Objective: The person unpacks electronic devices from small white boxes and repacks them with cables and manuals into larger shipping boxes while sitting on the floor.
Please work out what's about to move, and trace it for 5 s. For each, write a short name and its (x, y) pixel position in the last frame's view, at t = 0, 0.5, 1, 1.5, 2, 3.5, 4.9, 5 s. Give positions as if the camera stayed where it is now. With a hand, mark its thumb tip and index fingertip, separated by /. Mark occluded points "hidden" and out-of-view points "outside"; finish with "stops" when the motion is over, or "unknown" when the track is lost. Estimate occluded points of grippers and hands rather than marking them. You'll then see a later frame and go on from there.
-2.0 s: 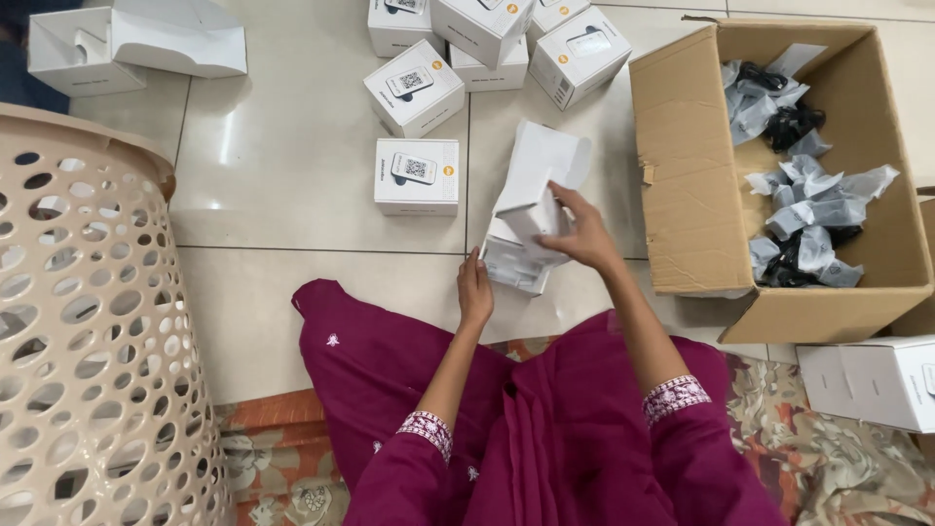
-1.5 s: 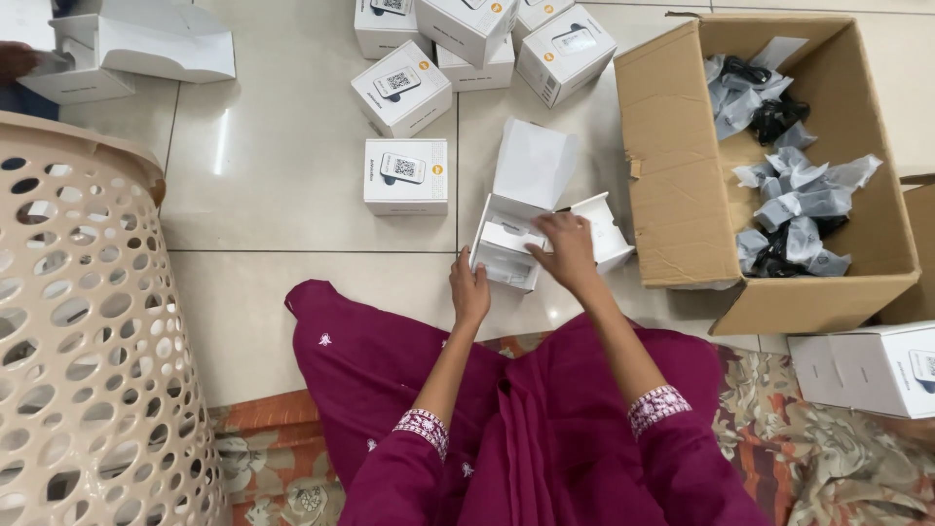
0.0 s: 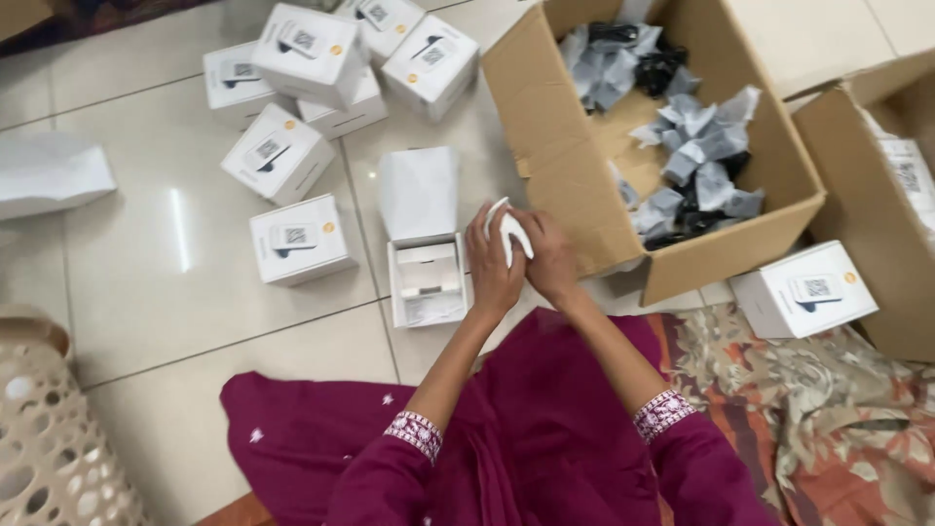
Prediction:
coiled black cable: hidden hidden (583, 159) (644, 150) (441, 253) (432, 261) stops
plastic-wrapped power adapter: hidden hidden hidden hidden hidden (644, 145) (432, 320) (439, 327)
left hand: (516, 243)/(502, 206) (614, 182)/(608, 186) (609, 183)/(610, 183) (639, 167)/(640, 146) (434, 260)/(413, 230) (635, 184)/(638, 177) (444, 321)/(443, 313) (450, 326)/(450, 322)
right hand: (513, 238)/(511, 208) (601, 184)/(607, 163) (652, 172)/(649, 176) (678, 126)/(670, 123) (458, 262)/(455, 250) (626, 171)/(640, 141) (446, 353)/(433, 308) (449, 351)/(438, 313)

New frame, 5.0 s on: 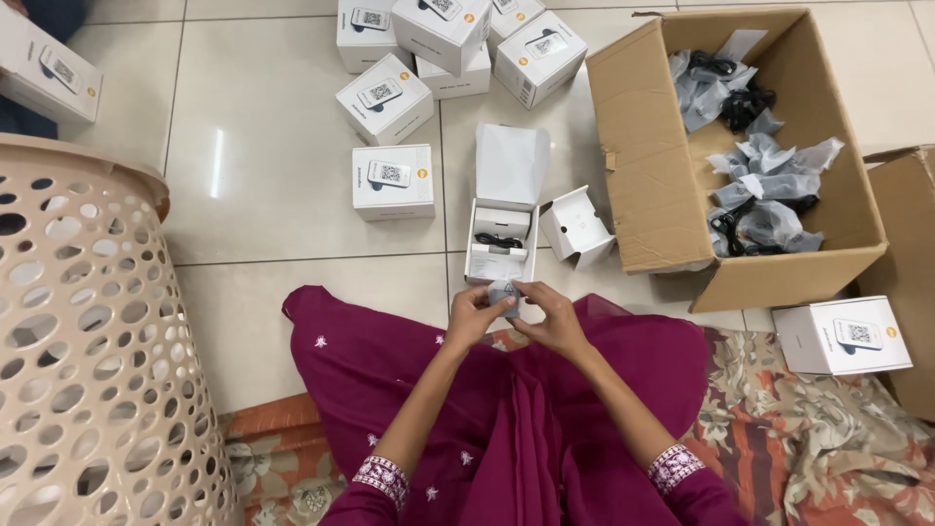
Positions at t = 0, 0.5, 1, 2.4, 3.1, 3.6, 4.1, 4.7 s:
white product box with QR picture: (501, 241) (501, 250) (504, 249) (498, 242) (505, 263) stops
white cardboard insert: (577, 226) (577, 226) (577, 226) (567, 226) (533, 224) (508, 250) stops
plastic-wrapped power adapter: (503, 297) (498, 251) (498, 247) (518, 245) hidden hidden hidden hidden
left hand: (511, 299)/(508, 297) (477, 252)/(480, 243) (481, 253)/(483, 248) (507, 255)/(518, 224) (502, 259)/(511, 201) (482, 276)/(481, 216) (476, 268)/(483, 227) (478, 254)/(476, 232)
right hand: (511, 319)/(510, 281) (503, 267)/(503, 239) (504, 263)/(506, 234) (568, 237)/(600, 196) (565, 262)/(563, 186) (537, 266)/(534, 210) (536, 269)/(534, 216) (537, 267)/(541, 231)

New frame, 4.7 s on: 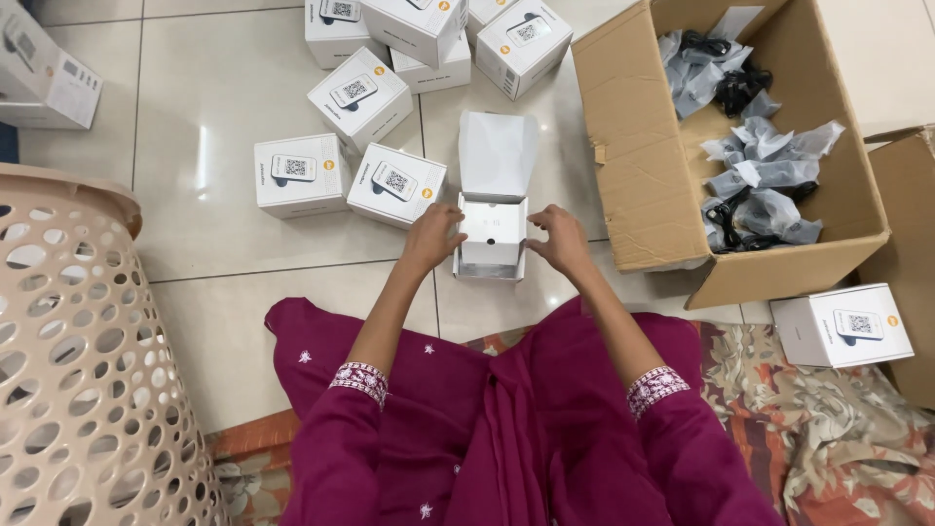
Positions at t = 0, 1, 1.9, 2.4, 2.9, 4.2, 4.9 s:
white product box with QR picture: (491, 243) (487, 239) (490, 238) (490, 231) (489, 231) (503, 229) (496, 218)
left hand: (463, 240)/(461, 217) (475, 275)/(438, 211) (453, 237)/(453, 228) (451, 234)/(446, 221) (451, 233)/(449, 225) (470, 217)/(466, 227) (465, 210)/(457, 212)
right hand: (525, 253)/(528, 215) (511, 155)/(548, 110) (523, 237)/(534, 240) (517, 236)/(524, 235) (515, 252)/(524, 249) (544, 208)/(537, 198) (530, 203)/(524, 178)

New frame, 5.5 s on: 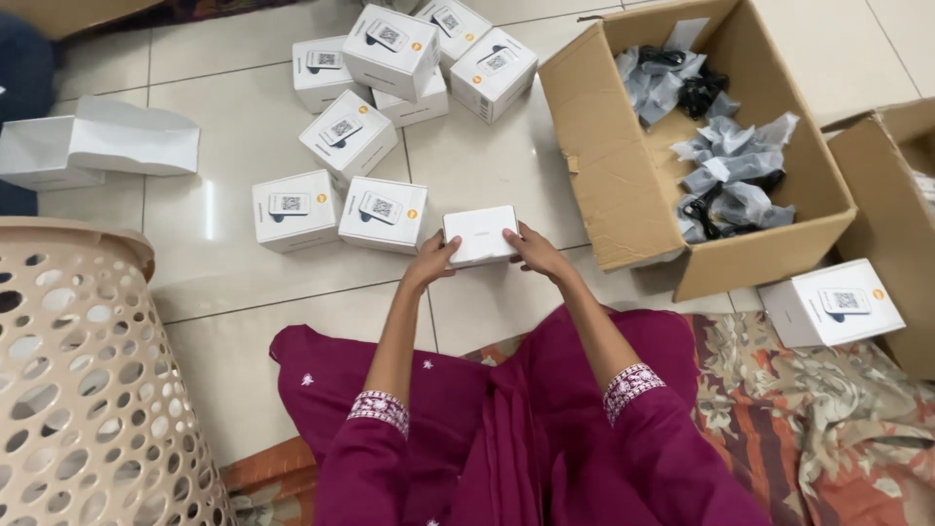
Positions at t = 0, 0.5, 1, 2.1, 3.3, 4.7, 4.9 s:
white product box with QR picture: (481, 237) (786, 236) (843, 323) stops
white product box with QR picture: (383, 215) (383, 215) (383, 215) (455, 265) (451, 300) (418, 288) (417, 292)
left hand: (460, 235)/(450, 231) (745, 245)/(741, 214) (734, 262)/(752, 224) (423, 266)/(409, 268) (406, 301)/(434, 287) (431, 310)/(382, 291) (425, 309)/(392, 293)
right hand: (504, 228)/(511, 223) (828, 281)/(844, 271) (775, 242)/(837, 229) (465, 265)/(490, 242) (449, 339)/(431, 307) (418, 240)/(412, 232) (419, 253)/(412, 245)

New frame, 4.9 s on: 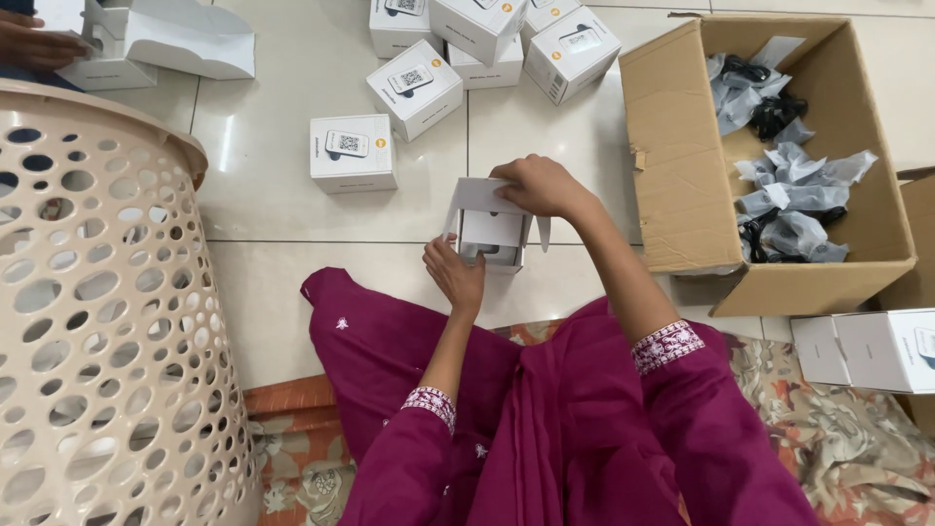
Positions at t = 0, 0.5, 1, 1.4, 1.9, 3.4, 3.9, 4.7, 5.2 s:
white product box with QR picture: (492, 234) (496, 226) (497, 216) (494, 215) (492, 222) (520, 207) stops
white cardboard insert: (492, 229) (492, 229) (488, 207) (484, 212) (557, 187) (599, 192) stops
coiled black cable: hidden hidden hidden hidden hidden (735, 189) (563, 185) (507, 210) (507, 210)
left hand: (482, 258)/(454, 235) (481, 258)/(485, 228) (477, 248)/(475, 238) (474, 251)/(470, 240) (497, 250)/(485, 256) (720, 213)/(742, 164) (547, 196)/(554, 192) (726, 219)/(746, 189) (720, 224)/(731, 212)
right hand: (503, 194)/(495, 185) (511, 178)/(504, 166) (495, 231)/(494, 214) (495, 242)/(482, 190) (543, 209)/(586, 170) (729, 190)/(729, 176) (570, 201)/(563, 179) (743, 189)/(749, 174) (730, 228)/(727, 229)

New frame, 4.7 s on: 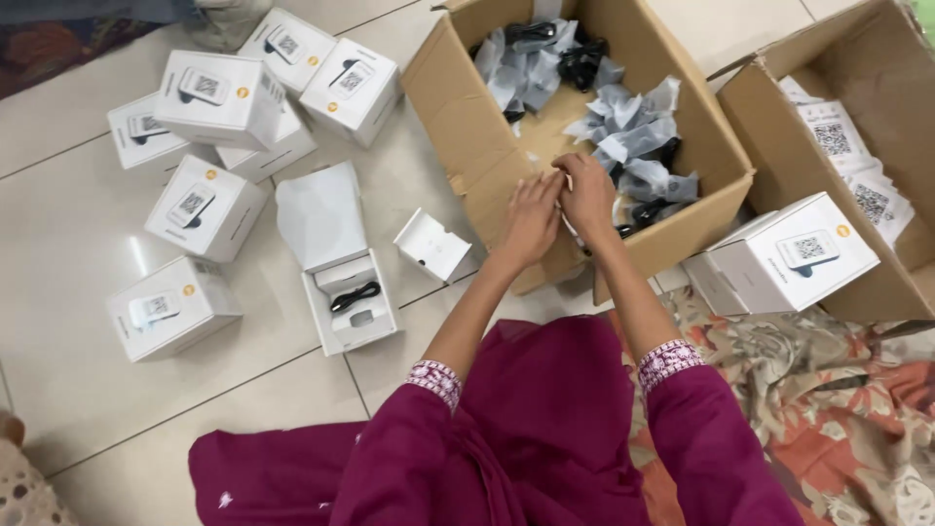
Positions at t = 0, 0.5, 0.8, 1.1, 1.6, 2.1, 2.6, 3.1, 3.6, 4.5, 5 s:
white product box with QR picture: (351, 301) (351, 301) (351, 301) (351, 301) (351, 301) (351, 301) (351, 301) (348, 287) (363, 319) (373, 312) (381, 310)
plastic-wrapped power adapter: hidden hidden (565, 150) (487, 223) (407, 328) (399, 375) (345, 372) (372, 302) (368, 320) (371, 304) (379, 298)
left hand: (556, 210)/(560, 174) (559, 212)/(566, 194) (558, 188)/(547, 157) (489, 260)/(483, 225) (411, 369)/(384, 335) (401, 405)/(388, 371) (357, 359)/(349, 359) (370, 342)/(359, 318) (368, 337)/(349, 312) (369, 336)/(355, 311) (367, 315)/(365, 308)
right hand: (560, 173)/(557, 158) (600, 183)/(599, 185) (562, 193)/(573, 170) (503, 238)/(495, 222) (411, 304)/(409, 296) (407, 361)/(401, 357) (367, 413)/(328, 372) (380, 316)/(375, 286) (385, 330)/(368, 305) (382, 317)/(371, 295) (380, 313)/(369, 290)

